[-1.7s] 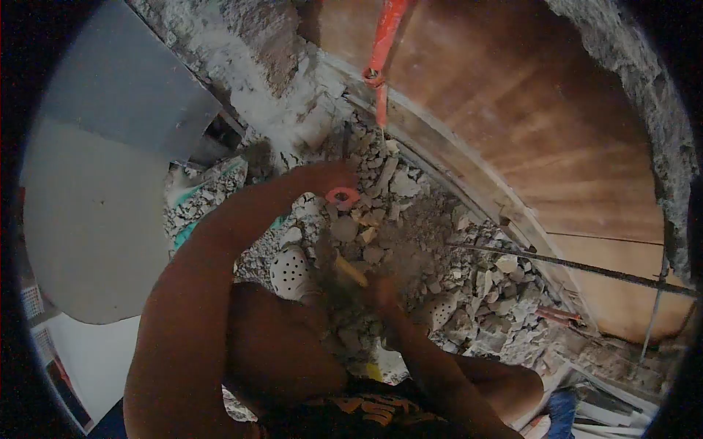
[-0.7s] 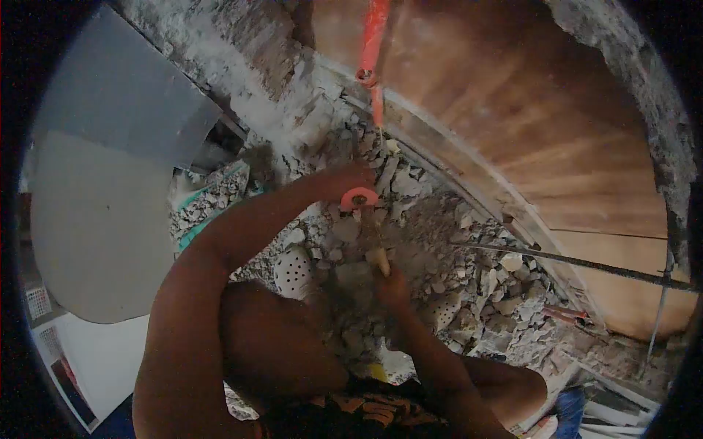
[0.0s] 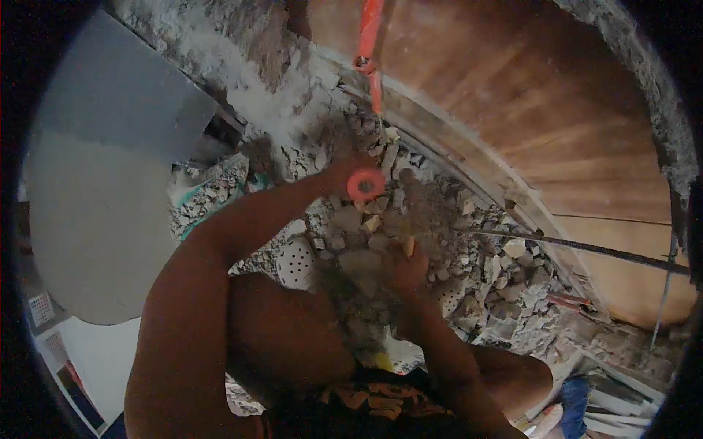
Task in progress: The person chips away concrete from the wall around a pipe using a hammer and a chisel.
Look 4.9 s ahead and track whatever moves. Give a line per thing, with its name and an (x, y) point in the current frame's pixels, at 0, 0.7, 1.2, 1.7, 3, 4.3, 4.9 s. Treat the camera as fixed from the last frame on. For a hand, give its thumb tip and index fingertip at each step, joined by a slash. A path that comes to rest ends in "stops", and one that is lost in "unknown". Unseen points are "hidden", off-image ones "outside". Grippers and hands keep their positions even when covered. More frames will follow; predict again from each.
claw hammer with wooden handle: (410, 230) (409, 214) (368, 199) (371, 203) (396, 219) (458, 194) (438, 184)
chisel with orange hand guard: (365, 183) (343, 181) (348, 152) (350, 160) (357, 181) (319, 93) (353, 186)
left hand: (369, 193)/(381, 176) (343, 187)/(353, 176) (352, 168)/(364, 148) (355, 167)/(365, 149) (357, 187)/(367, 177) (339, 108)/(336, 86) (355, 182)/(363, 175)
right hand: (394, 244)/(399, 250) (393, 240)/(400, 247) (370, 233)/(373, 236) (366, 239)/(373, 234) (380, 244)/(389, 234) (364, 198)/(374, 199) (395, 223)/(385, 229)

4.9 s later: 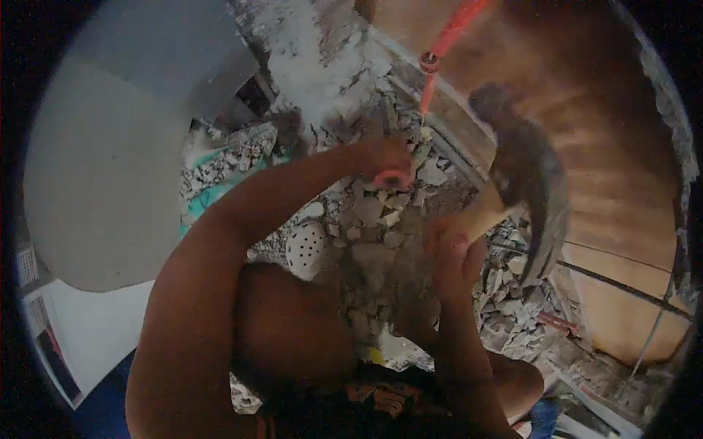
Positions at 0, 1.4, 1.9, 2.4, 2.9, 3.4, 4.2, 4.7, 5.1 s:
claw hammer with wooden handle: (500, 198) (567, 298) (547, 222) (459, 205) (491, 206) (550, 226) (456, 245) (526, 317) (485, 231)
chisel with orange hand guard: (391, 179) (432, 123) (419, 142) (375, 171) (425, 148) (428, 142) (413, 156) (413, 152) (415, 146)
left hand: (394, 175)/(404, 170) (435, 131)/(441, 108) (419, 150)/(431, 127) (376, 177)/(393, 165) (424, 156)/(434, 136) (428, 151)/(436, 133) (410, 166)/(421, 150) (410, 163)/(422, 145) (413, 155)/(425, 138)
right hand: (456, 227)/(438, 230) (512, 274)/(497, 251) (514, 248)/(488, 233) (444, 230)/(431, 243) (470, 231)/(451, 241) (516, 247)/(491, 238) (427, 239)/(417, 235) (471, 268)/(470, 254) (447, 235)/(440, 236)

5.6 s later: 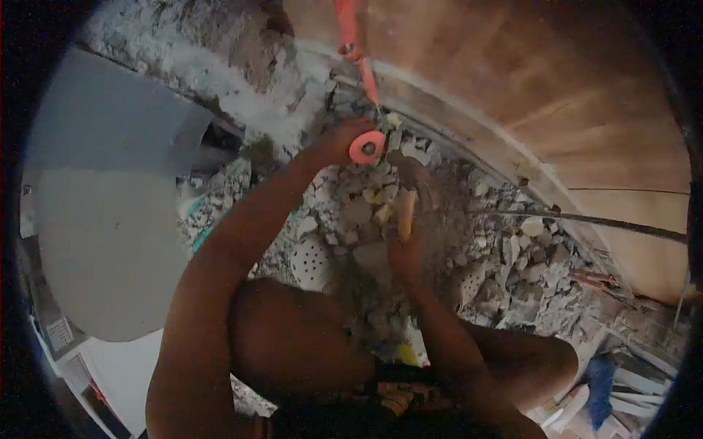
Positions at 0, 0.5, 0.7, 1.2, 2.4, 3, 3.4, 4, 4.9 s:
claw hammer with wooden handle: (408, 203) (390, 194) (451, 201) (388, 215) (499, 171) (534, 256) (534, 221) (564, 304) (416, 176)
chisel with orange hand guard: (367, 147) (363, 137) (358, 138) (351, 145) (381, 127) (372, 107) (368, 94) (353, 96) (341, 97)
left hand: (368, 154)/(373, 134) (368, 148)/(371, 125) (361, 147)/(367, 122) (356, 155)/(361, 136) (381, 139)/(388, 111) (378, 117)/(380, 91) (371, 101)/(365, 81) (361, 100)/(354, 76) (351, 104)/(346, 81)
right hand: (391, 233)/(394, 238) (376, 230)/(385, 230) (402, 213)/(404, 223) (383, 242)/(391, 241) (461, 212)/(445, 212) (473, 263)/(444, 249) (485, 232)/(466, 219) (533, 249)/(498, 229) (388, 210)/(385, 212)

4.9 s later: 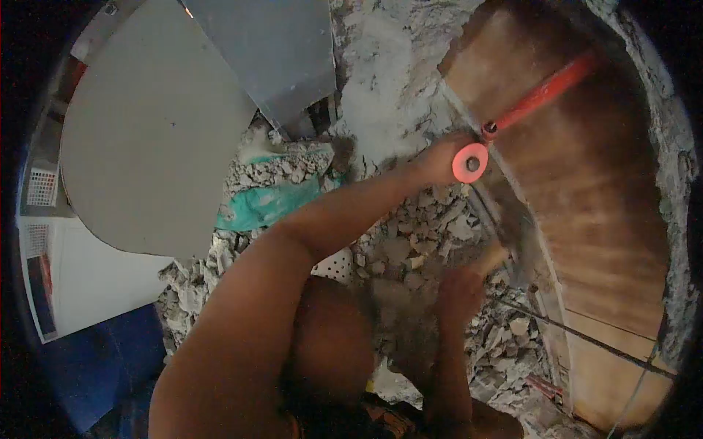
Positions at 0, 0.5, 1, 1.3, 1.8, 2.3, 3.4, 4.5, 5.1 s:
claw hammer with wooden handle: (494, 256) (448, 237) (499, 267) (476, 255) (463, 260) (467, 256) (462, 251) (468, 252) (453, 255)
chisel with orange hand guard: (470, 164) (468, 164) (469, 166) (462, 164) (466, 133) (473, 191) (460, 210) (452, 271) (473, 222)
left hand: (473, 173)/(481, 155) (472, 168)/(477, 147) (470, 176)/(479, 157) (467, 177)/(474, 158) (476, 143)/(477, 131) (475, 206)/(485, 189) (458, 218)/(482, 210) (439, 275)/(465, 266) (469, 223)/(492, 214)
right hand: (464, 270)/(454, 269) (430, 259)/(424, 267) (457, 264)/(470, 259) (441, 278)/(455, 268) (458, 283)/(438, 292) (460, 276)/(436, 289) (450, 273)/(433, 286) (452, 278)/(437, 287) (431, 277)/(429, 288)

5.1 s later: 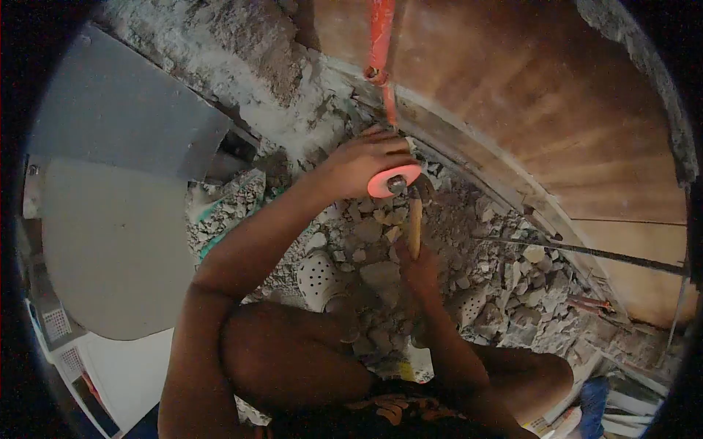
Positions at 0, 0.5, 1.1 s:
chisel with orange hand guard: (394, 180) (365, 128) (323, 123)
left hand: (392, 183)/(411, 162) (378, 137)/(385, 110) (343, 134)/(347, 114)

